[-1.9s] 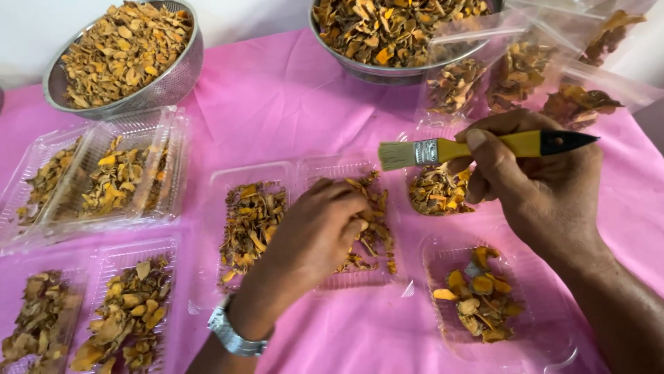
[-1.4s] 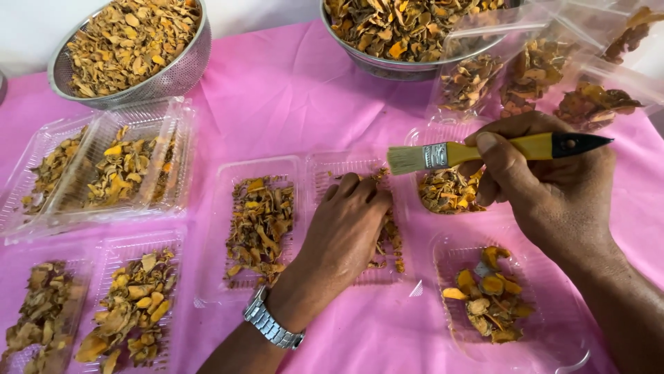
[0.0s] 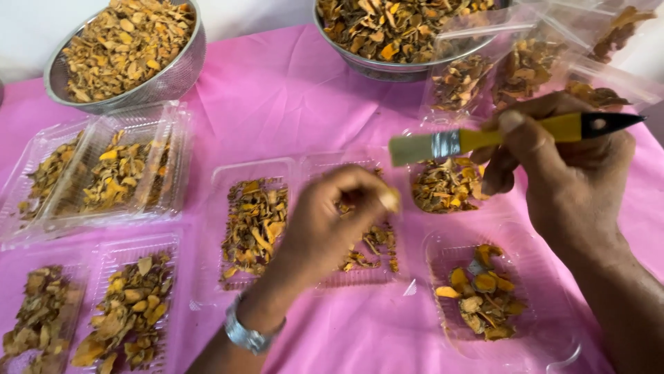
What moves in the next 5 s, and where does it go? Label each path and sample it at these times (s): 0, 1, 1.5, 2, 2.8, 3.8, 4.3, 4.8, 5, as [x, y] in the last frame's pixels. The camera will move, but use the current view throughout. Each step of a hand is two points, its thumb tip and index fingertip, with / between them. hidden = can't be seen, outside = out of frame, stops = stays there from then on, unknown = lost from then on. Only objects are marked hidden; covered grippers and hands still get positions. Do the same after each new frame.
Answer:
yellow-handled paintbrush: [515, 134] [503, 142] [499, 144] [465, 159] [462, 179] [493, 138] [493, 141] [467, 172] [458, 165]
left hand: [394, 201]/[393, 201] [370, 215]/[373, 197] [372, 215]/[377, 210] [359, 192]/[360, 185] [351, 176]/[352, 171] [342, 203]/[342, 189] [352, 212]/[351, 207] [352, 189]/[360, 178] [351, 186]/[357, 181]
right hand: [505, 115]/[490, 133] [489, 120]/[478, 133] [484, 125]/[474, 137] [455, 155]/[445, 151] [452, 171]/[440, 174] [479, 122]/[471, 130] [479, 126]/[469, 134] [456, 167]/[444, 165] [450, 164]/[437, 154]

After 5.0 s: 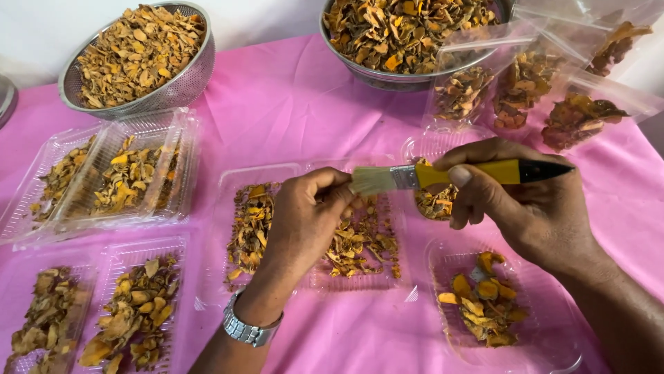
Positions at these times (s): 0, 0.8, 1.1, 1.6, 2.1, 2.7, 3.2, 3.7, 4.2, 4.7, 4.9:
yellow-handled paintbrush: [463, 175] [502, 150] [503, 149] [498, 153] [462, 189] [465, 171] [499, 143] [498, 145] [493, 148] [450, 183] [455, 170]
dried turmeric slice: [355, 190] [458, 277] hidden hidden hidden hidden hidden hidden hidden hidden hidden
dried turmeric slice: hidden hidden hidden hidden [357, 196] [371, 203] [433, 257] hidden hidden hidden hidden
left hand: [357, 194]/[363, 189] [463, 273]/[473, 268] [366, 225]/[371, 228] [354, 230]/[357, 234] [353, 194]/[353, 201] [368, 206]/[369, 203] [430, 256]/[432, 252] [351, 222]/[366, 214] [342, 223]/[354, 202] [356, 205]/[362, 196] [357, 205]/[365, 195]
right hand: [455, 174]/[442, 164] [489, 132]/[478, 141] [489, 133]/[481, 142] [482, 139]/[472, 148] [449, 183]/[438, 181] [469, 155]/[456, 166] [489, 126]/[476, 139] [487, 130]/[477, 138] [481, 134]/[472, 141] [444, 180]/[432, 178] [455, 175]/[441, 172]

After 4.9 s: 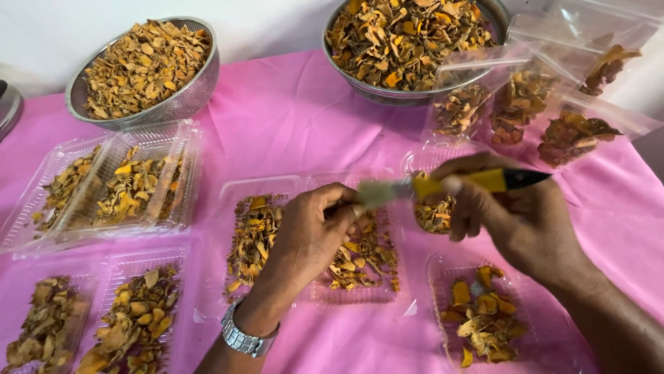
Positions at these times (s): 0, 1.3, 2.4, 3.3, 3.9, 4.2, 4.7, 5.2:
yellow-handled paintbrush: [453, 185] [491, 163] [478, 167] [492, 158] [487, 162] [458, 189] [468, 180] [502, 158]
left hand: [356, 217]/[365, 207] [389, 292]/[384, 249] [364, 205]/[368, 199] [327, 238]/[350, 234] [349, 232]/[352, 240] [357, 214]/[358, 214] [366, 211]/[365, 210] [393, 252]/[408, 247]
right hand: [453, 190]/[439, 186] [483, 152]/[471, 155] [486, 156]/[465, 160] [490, 141]/[476, 152] [484, 148]/[467, 158] [459, 184]/[444, 188] [473, 165]/[456, 176] [498, 140]/[479, 151]

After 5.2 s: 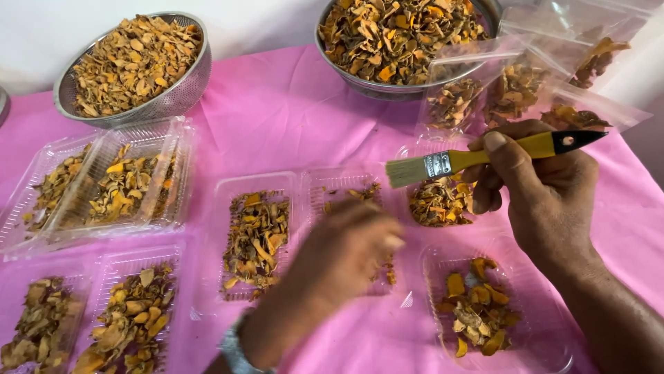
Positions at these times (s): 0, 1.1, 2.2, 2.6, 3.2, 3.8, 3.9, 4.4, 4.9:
yellow-handled paintbrush: [496, 153] [483, 161] [458, 181] [456, 177] [500, 146] [495, 151] [495, 151] [490, 154] [443, 184]
dried turmeric slice: hidden [348, 238] [361, 210] [350, 196] [425, 265] hidden hidden hidden hidden
left hand: [388, 248]/[403, 242] [345, 241]/[362, 233] [357, 209]/[359, 196] [353, 196]/[356, 194] [423, 264]/[433, 256] [343, 242]/[356, 233] [345, 239]/[354, 233] [325, 251]/[329, 262] [349, 225]/[349, 228]
right hand: [492, 135]/[473, 145] [475, 143]/[462, 157] [457, 169]/[438, 179] [461, 172]/[444, 175] [500, 128]/[483, 147] [491, 133]/[477, 143] [490, 133]/[475, 144] [485, 138]/[472, 148] [443, 184]/[431, 182]

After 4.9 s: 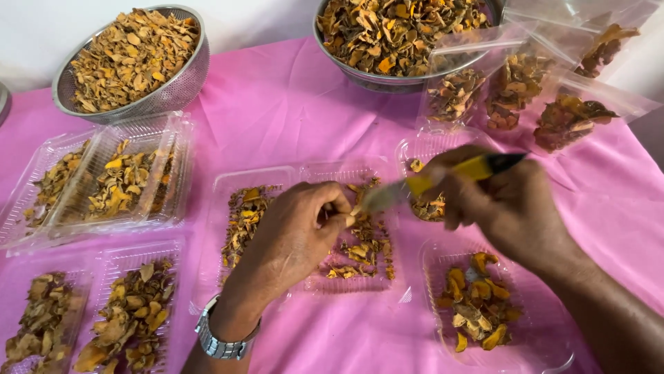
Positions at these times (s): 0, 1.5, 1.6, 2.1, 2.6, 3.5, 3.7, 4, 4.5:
yellow-handled paintbrush: [444, 179] [484, 157] [482, 157] [455, 176] [492, 151] [477, 164] [445, 198] [476, 153] [482, 148]
dried turmeric slice: hidden hidden hidden hidden hidden [358, 229] [365, 221] [378, 223] hidden
left hand: [349, 221]/[349, 225] [352, 247]/[350, 252] [354, 249]/[348, 249] [362, 215]/[361, 213] [439, 272]/[472, 252] [352, 228]/[355, 243] [359, 215]/[358, 214] [383, 228]/[380, 230] [352, 238]/[351, 245]
right hand: [444, 179]/[432, 178] [474, 140]/[462, 154] [472, 142]/[460, 156] [454, 167]/[441, 176] [487, 132]/[473, 142] [468, 154]/[457, 166] [443, 193]/[431, 203] [471, 145]/[455, 151] [477, 135]/[465, 143]

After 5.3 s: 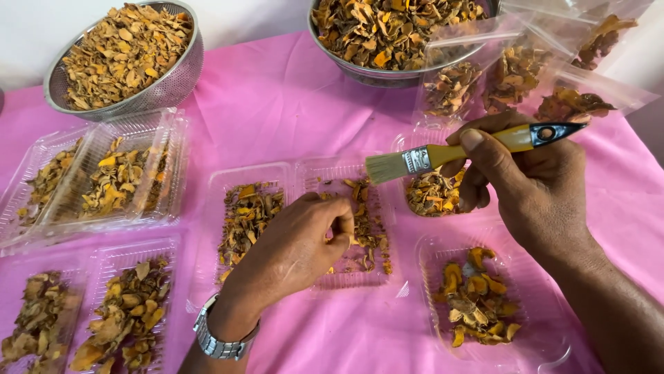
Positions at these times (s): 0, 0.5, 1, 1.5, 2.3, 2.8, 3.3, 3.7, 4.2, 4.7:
yellow-handled paintbrush: [475, 146] [449, 167] [496, 135] [489, 140] [481, 144] [440, 187] [501, 131] [494, 136] [494, 135] [454, 166]
dried turmeric slice: hidden [352, 201] [436, 261] hidden hidden hidden hidden hidden hidden hidden
left hand: [340, 238]/[342, 242] [354, 207]/[358, 200] [440, 261]/[440, 259] [320, 248]/[321, 239] [325, 249]/[337, 244] [350, 212]/[359, 204] [422, 255]/[426, 250] [378, 220]/[381, 215] [335, 225]/[337, 206] [339, 200]/[348, 196]
right hand: [468, 133]/[455, 143] [449, 162]/[436, 170] [492, 116]/[475, 136] [484, 121]/[468, 136] [475, 126]/[460, 140] [443, 175]/[431, 187] [499, 113]/[484, 135] [489, 118]/[471, 134] [486, 117]/[473, 136] [459, 158]/[444, 171]

